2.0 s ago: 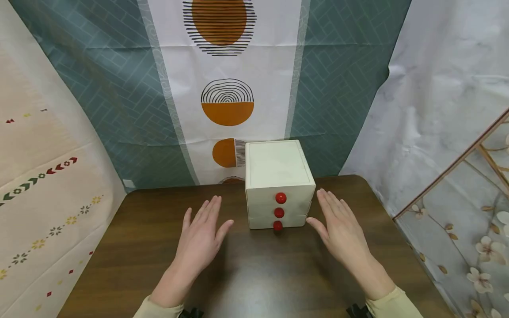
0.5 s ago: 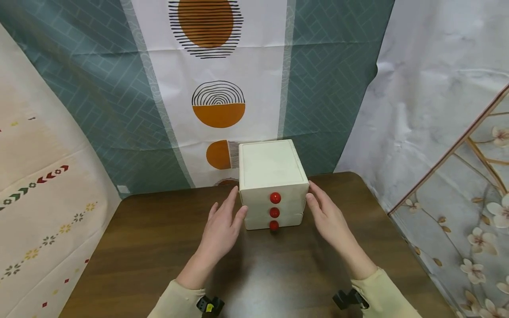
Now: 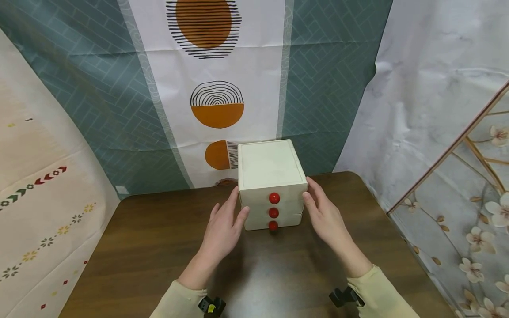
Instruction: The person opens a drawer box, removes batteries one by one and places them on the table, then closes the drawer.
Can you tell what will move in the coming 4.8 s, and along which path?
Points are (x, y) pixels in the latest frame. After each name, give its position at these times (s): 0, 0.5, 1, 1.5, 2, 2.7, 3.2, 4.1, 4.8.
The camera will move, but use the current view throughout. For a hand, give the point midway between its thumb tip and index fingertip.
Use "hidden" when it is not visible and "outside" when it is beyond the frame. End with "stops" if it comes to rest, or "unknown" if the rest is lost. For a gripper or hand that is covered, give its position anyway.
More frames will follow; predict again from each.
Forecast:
cream drawer box with red knobs: (272, 180) (271, 180) (268, 183) (262, 187) (257, 190) (251, 191) (250, 191) stops
cream drawer with red knob: (274, 196) (273, 197) (270, 200) (264, 203) (259, 206) (254, 208) (252, 209) (248, 211) (248, 211)
left hand: (240, 198) (241, 200) (237, 204) (231, 206) (225, 210) (219, 210) (218, 211) (213, 213) (214, 201)
right hand: (303, 187) (302, 188) (297, 191) (291, 195) (286, 200) (281, 202) stops

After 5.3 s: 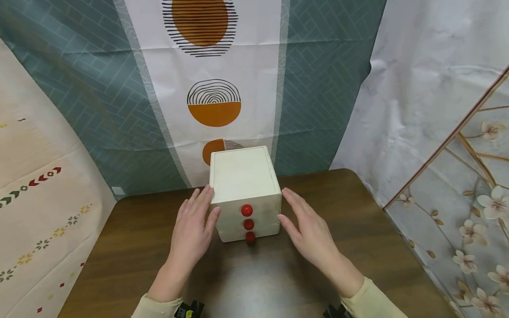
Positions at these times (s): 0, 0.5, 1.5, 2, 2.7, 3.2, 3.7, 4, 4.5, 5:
right hand: (278, 205) (273, 212) (255, 219) (248, 219) (244, 217) (243, 216) (242, 215) (242, 216) (242, 216) (243, 220)

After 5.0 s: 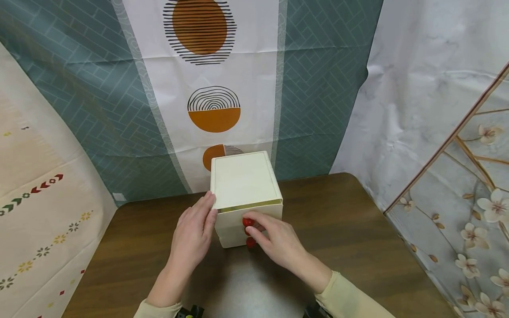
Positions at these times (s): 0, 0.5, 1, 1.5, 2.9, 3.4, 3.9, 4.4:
cream drawer with red knob: (248, 217) (249, 221) (249, 225) (250, 228) (251, 239) (252, 244) (252, 249) (254, 255)
right hand: (243, 225) (243, 227) (244, 232) (245, 236) (247, 250) (248, 254) (248, 259) (251, 268)

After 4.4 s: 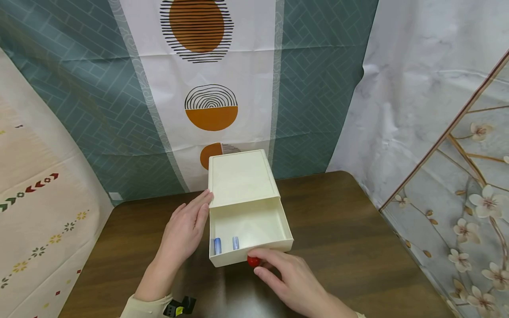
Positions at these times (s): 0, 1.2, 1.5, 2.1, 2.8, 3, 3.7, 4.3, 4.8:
cream drawer with red knob: (252, 253) (252, 260) (253, 262) stops
right hand: (249, 265) (249, 274) (250, 276) (250, 278) (250, 281) (250, 281) (252, 282) (258, 277) (253, 276)

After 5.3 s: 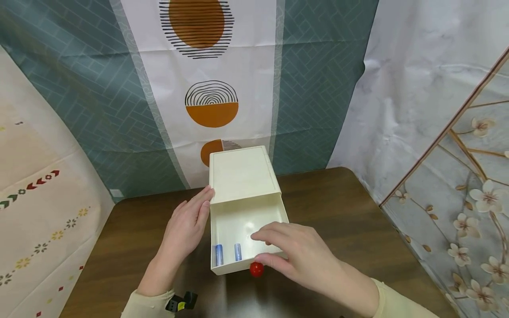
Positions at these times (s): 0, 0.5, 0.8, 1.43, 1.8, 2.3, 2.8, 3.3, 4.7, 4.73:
right hand: (251, 251) (247, 237) (244, 236) (246, 228) (246, 221) (239, 232) (235, 241) stops

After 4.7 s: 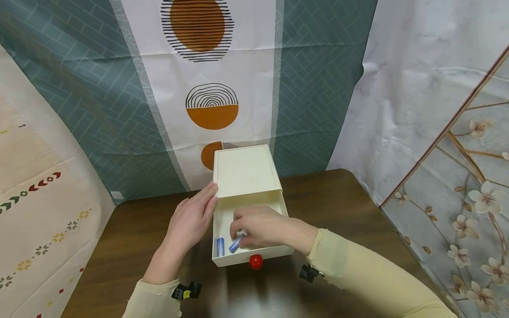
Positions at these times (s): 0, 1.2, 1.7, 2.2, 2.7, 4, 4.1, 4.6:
light blue battery: (235, 245) (241, 235) (243, 234) (242, 231) (242, 231) (249, 218) (253, 217) (269, 213)
right hand: (235, 245) (238, 235) (239, 240) (239, 237) (239, 236) (246, 221) (249, 220) (267, 216)

